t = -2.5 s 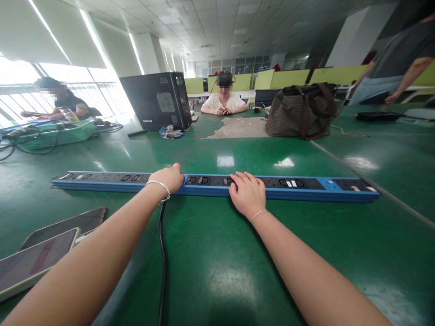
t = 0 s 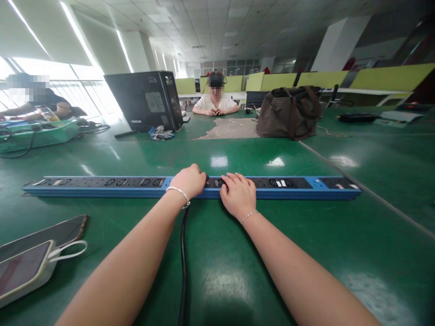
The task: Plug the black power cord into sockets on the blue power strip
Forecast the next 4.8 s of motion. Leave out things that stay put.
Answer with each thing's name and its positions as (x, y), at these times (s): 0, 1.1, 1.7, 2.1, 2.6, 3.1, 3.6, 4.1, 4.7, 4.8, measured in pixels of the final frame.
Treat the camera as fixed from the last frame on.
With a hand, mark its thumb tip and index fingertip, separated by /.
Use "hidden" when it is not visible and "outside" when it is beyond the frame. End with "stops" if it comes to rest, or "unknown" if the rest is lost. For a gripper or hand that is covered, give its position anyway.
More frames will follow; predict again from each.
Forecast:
black power cord with plug: (184, 246) (191, 249) (192, 246) (194, 246) (191, 246) (191, 246) (191, 246) (193, 244) (253, 240) (274, 242)
left hand: (203, 175)/(201, 177) (208, 177)/(204, 175) (210, 177)/(206, 177) (211, 178)/(208, 178) (198, 190)/(198, 178) stops
right hand: (224, 185)/(222, 178) (224, 185)/(221, 178) (224, 185)/(222, 178) (224, 185)/(222, 178) (204, 193)/(200, 178) (205, 189)/(201, 179) (205, 191)/(200, 180) (206, 185)/(204, 176) (253, 167)/(249, 162) (265, 168)/(258, 165)

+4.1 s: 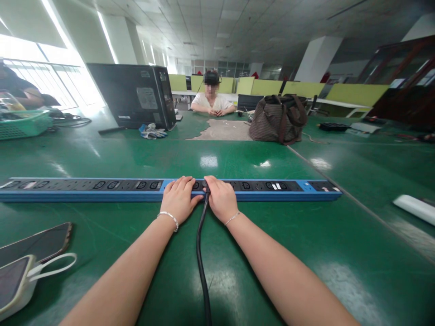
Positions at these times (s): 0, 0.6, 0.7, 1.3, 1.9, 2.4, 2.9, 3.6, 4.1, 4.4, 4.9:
black power cord with plug: (198, 249) (259, 243) (278, 243) (281, 251) (269, 254) (271, 254) (263, 257) (268, 257) (291, 251) (298, 251) (354, 274)
right hand: (207, 188)/(203, 178) (254, 171)/(249, 166) (265, 172)/(257, 169) (264, 179)/(260, 174) (262, 184)/(260, 179) (261, 184)/(260, 180) (261, 185)/(260, 180) (260, 184)/(260, 179) (285, 174)/(281, 169) (293, 176)/(291, 170) (303, 177)/(303, 180)

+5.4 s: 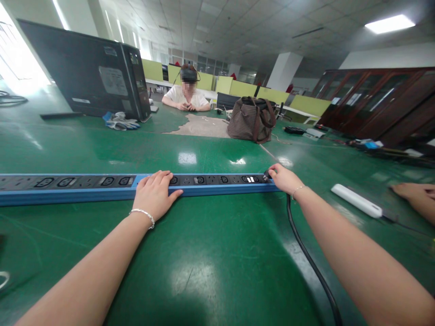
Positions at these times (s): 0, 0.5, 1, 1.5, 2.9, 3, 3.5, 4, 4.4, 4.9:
black power cord with plug: (302, 244) (303, 245) (302, 249) (302, 246) (311, 247) (312, 247) (314, 248) (317, 249) stops

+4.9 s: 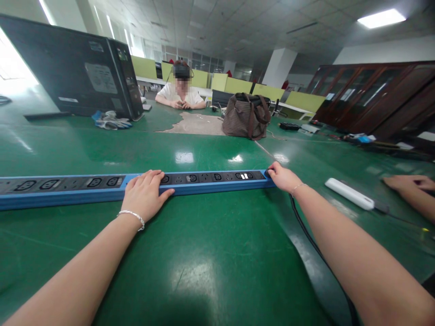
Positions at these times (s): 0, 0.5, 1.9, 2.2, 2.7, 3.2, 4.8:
black power cord with plug: (311, 240) (310, 239) (306, 241) (302, 239) (297, 237) (291, 228) hidden

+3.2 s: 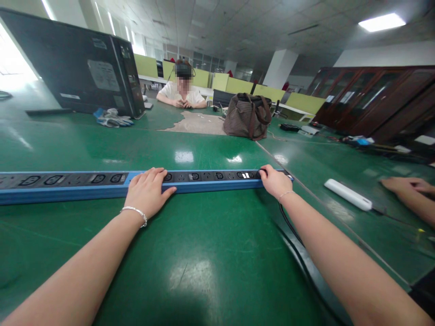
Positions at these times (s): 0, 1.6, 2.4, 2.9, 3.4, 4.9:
black power cord with plug: (291, 227) hidden (264, 232) (263, 234) hidden (232, 172)

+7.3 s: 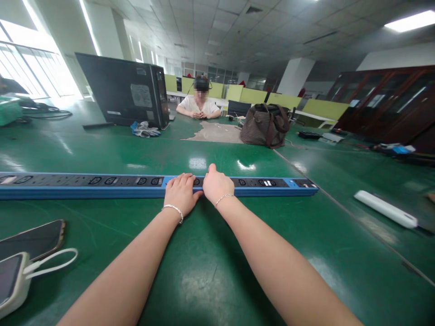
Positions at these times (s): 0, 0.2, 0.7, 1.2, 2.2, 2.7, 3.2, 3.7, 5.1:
black power cord with plug: hidden hidden (235, 229) (235, 230) (233, 238) (232, 242) (220, 234) (221, 235) (162, 240)
left hand: (198, 190)/(196, 177) (198, 190)/(196, 177) (200, 191)/(196, 178) (200, 191)/(196, 178) (197, 190)/(195, 177) (199, 184)/(195, 176) (215, 190)/(212, 176) (213, 186)/(212, 176) (167, 173)/(163, 165)
right hand: (208, 174)/(209, 172) (208, 175)/(208, 172) (211, 173)/(212, 173) (210, 175)/(211, 172) (205, 181)/(205, 175) (237, 177)/(232, 176) (239, 183)/(235, 177) stops

